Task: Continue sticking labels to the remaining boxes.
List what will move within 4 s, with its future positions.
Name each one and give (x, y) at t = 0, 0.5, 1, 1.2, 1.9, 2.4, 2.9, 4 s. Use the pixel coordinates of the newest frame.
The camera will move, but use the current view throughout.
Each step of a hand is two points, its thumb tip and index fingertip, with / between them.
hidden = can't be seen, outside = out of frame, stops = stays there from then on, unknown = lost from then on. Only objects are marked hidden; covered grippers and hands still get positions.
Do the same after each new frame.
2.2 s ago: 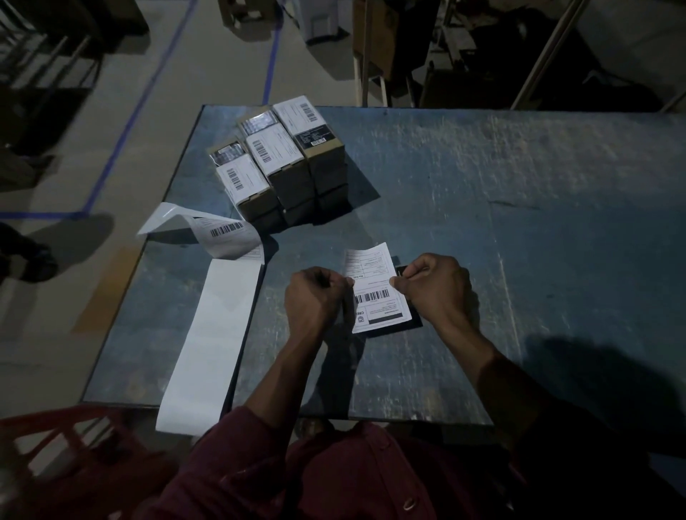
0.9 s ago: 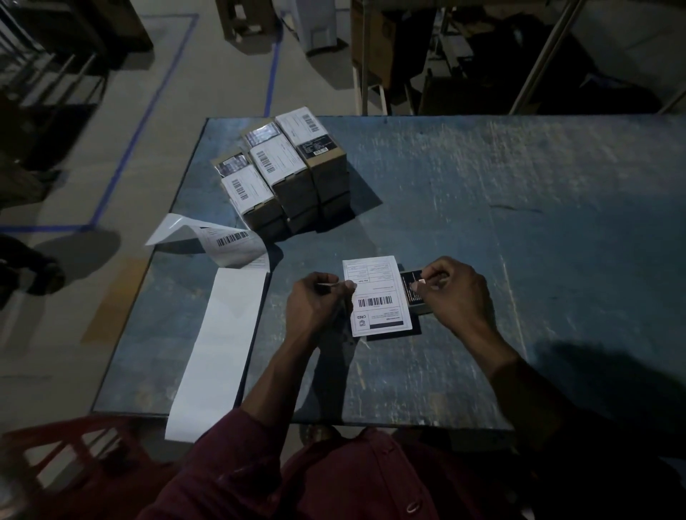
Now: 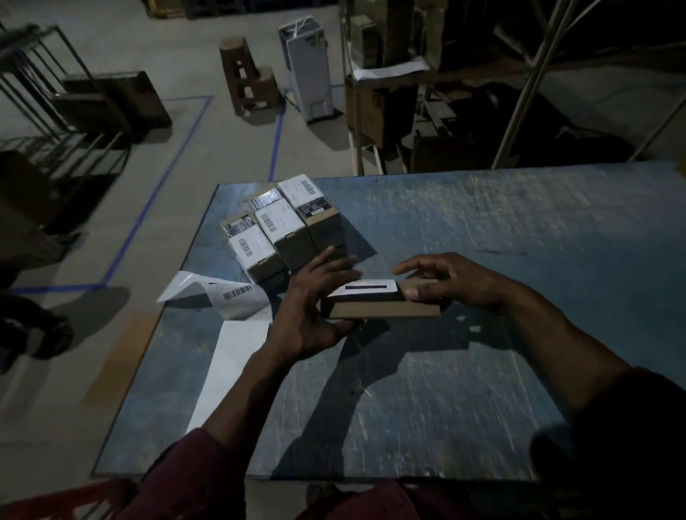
small cardboard box: (381, 302) (371, 299) (365, 298) (362, 300) (360, 282) (368, 265) (386, 272) (371, 297)
white shipping label: (362, 287) (359, 287) (346, 277) (345, 278) (344, 263) (361, 257) (379, 251) (373, 284)
left hand: (362, 316)/(356, 270) (366, 313)/(360, 272) (345, 306)/(322, 248) (339, 309)/(330, 272) (347, 296)/(338, 268) (397, 265)/(364, 199) (381, 314)/(364, 243) (345, 308)/(361, 272)
right hand: (406, 292)/(393, 270) (396, 318)/(366, 261) (381, 314)/(375, 253) (379, 317)/(372, 267) (383, 293)/(375, 261) (359, 294)/(381, 238) (380, 288)/(385, 258) (391, 311)/(388, 267)

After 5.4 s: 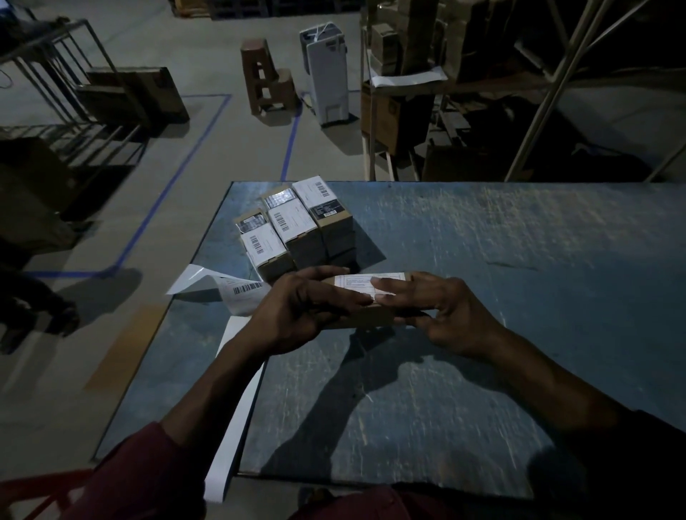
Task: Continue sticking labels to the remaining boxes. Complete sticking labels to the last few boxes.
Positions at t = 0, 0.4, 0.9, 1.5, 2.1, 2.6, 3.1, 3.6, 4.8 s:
small cardboard box: (370, 300) (340, 279) (263, 267) (240, 227) (248, 222) (253, 222) stops
white shipping label: (369, 285) (345, 277) (274, 272) (246, 231) (250, 226) stops
left hand: (342, 312)/(361, 292) (303, 255)/(286, 250) (241, 255)/(232, 255) (221, 216)/(215, 212) (231, 209)/(234, 207) (229, 196)/(216, 201) (313, 237)/(316, 233) (604, 339)/(588, 323) (556, 312)/(553, 271)
right hand: (401, 316)/(379, 286) (378, 300)/(363, 295) (279, 304)/(303, 235) (239, 264)/(265, 210) (234, 242)/(266, 199) (239, 247)/(266, 216) (360, 278)/(361, 280) outside outside

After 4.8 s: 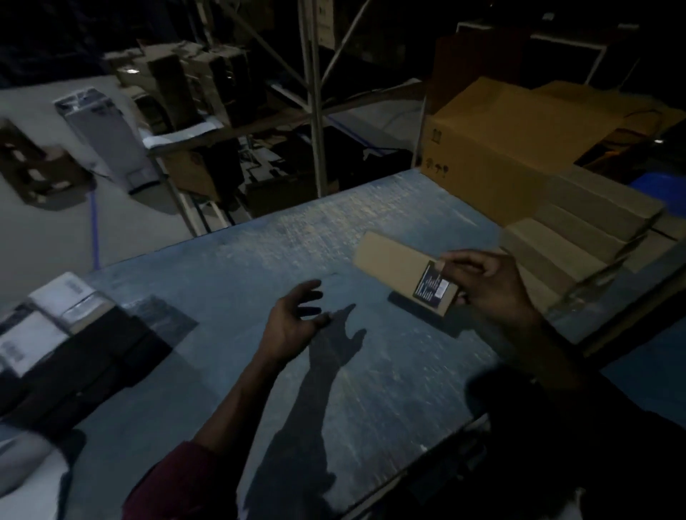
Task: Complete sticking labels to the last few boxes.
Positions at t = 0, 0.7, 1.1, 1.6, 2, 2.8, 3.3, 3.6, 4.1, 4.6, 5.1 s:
small cardboard box: (405, 272) (179, 443) (171, 462) (165, 476) stops
left hand: (333, 314)/(321, 280) (134, 506)/(122, 450) (108, 512)/(82, 467) outside outside outside outside outside outside outside outside
right hand: (438, 267)/(440, 263) (192, 401)/(195, 406) (181, 421)/(180, 415) (11, 435)/(33, 447) outside outside outside outside outside (31, 472)/(22, 467) outside

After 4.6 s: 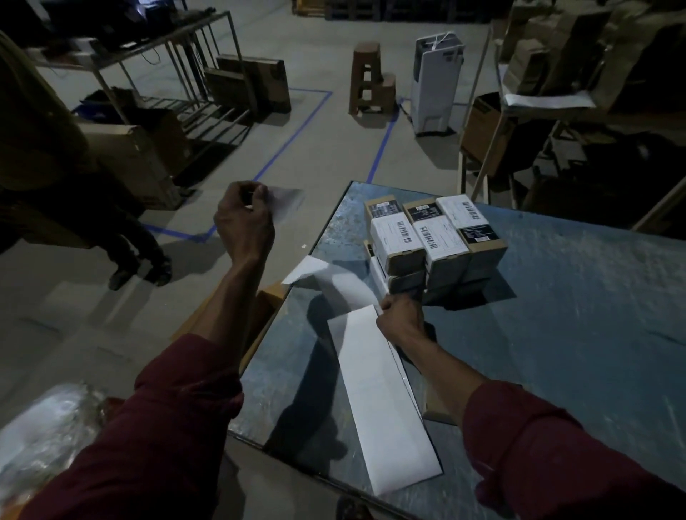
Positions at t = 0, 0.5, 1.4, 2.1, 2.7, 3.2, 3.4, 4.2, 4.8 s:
small cardboard box: (438, 405) (438, 405) (438, 405) (438, 405) (438, 405) (438, 405) (438, 405) (471, 400) (494, 387)
white shipping label: (277, 204) (401, 304) (468, 397) (463, 403) (465, 405) (464, 403) (463, 404) (460, 406) (480, 392)
long white label backing strip: (368, 359) (350, 348) stops
left hand: (256, 188)/(257, 190) (397, 323)/(398, 318) (438, 379)/(437, 385) (434, 386)/(437, 391) (432, 391)/(441, 399) (429, 388)/(438, 391) (429, 387)/(434, 391) (446, 397)/(441, 379) (452, 392)/(467, 361)
right hand: (385, 321)/(378, 312) (433, 286)/(412, 302) (485, 389)/(482, 387) (482, 401)/(494, 390) (483, 393)/(501, 390) (478, 397)/(504, 396) (478, 398)/(506, 397) (481, 402)/(486, 386) (514, 430)/(514, 366)

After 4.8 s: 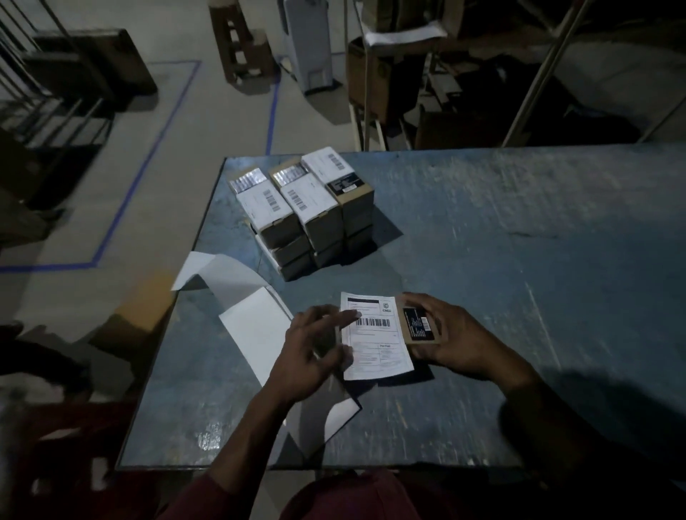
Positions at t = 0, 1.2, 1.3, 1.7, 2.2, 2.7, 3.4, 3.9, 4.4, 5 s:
small cardboard box: (390, 325) (514, 292) (515, 296) (524, 320) (504, 330) (489, 313) (473, 287) (458, 276) (444, 294) (434, 313)
white shipping label: (374, 335) (433, 276) (434, 277) (449, 288) (437, 295) (439, 286) (424, 279) (416, 276) (408, 299) (407, 317)
left hand: (345, 345)/(354, 311) (432, 295)/(435, 259) (429, 295)/(433, 265) (431, 294)/(436, 275) (429, 320)/(436, 297) (431, 309)/(441, 275) (430, 296)/(366, 222) (424, 298)/(372, 228) (416, 308)/(384, 236) (393, 291)/(385, 247)
right hand: (410, 357)/(401, 300) (467, 318)/(441, 255) (469, 312)/(445, 262) (476, 307)/(465, 286) (477, 327)/(474, 312) (469, 310)/(451, 272) (460, 315)/(460, 266) (452, 319)/(460, 213) (437, 312)/(425, 242) (426, 294)/(423, 267)

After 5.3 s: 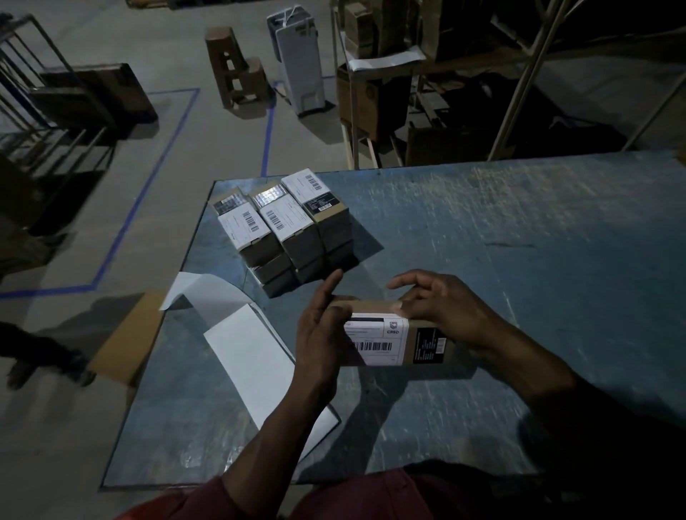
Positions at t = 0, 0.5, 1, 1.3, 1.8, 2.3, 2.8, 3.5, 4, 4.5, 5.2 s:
small cardboard box: (388, 333) (390, 335) (375, 330) (361, 316) (324, 176) (313, 183) stops
white shipping label: (373, 339) (370, 339) (355, 331) (344, 315) (310, 159) (302, 170) stops
small cardboard box: hidden hidden hidden hidden hidden hidden outside outside outside (598, 305) (421, 349)
left hand: (343, 305)/(345, 271) (340, 301)/(347, 277) (315, 287)/(333, 280) (308, 269)/(320, 277) (248, 235)/(278, 250) (282, 272)/(291, 280) (475, 293)/(479, 298) (592, 364)/(574, 338) (590, 362)/(575, 333) (534, 311)/(493, 244) (397, 369)/(378, 324)
right hand: (396, 306)/(389, 287) (397, 294)/(389, 279) (383, 340)/(380, 289) (380, 350)/(365, 287) (322, 189)/(338, 171) (295, 184)/(322, 179) (551, 276)/(549, 271) outside outside (619, 313)/(623, 300) (433, 316)/(430, 322)

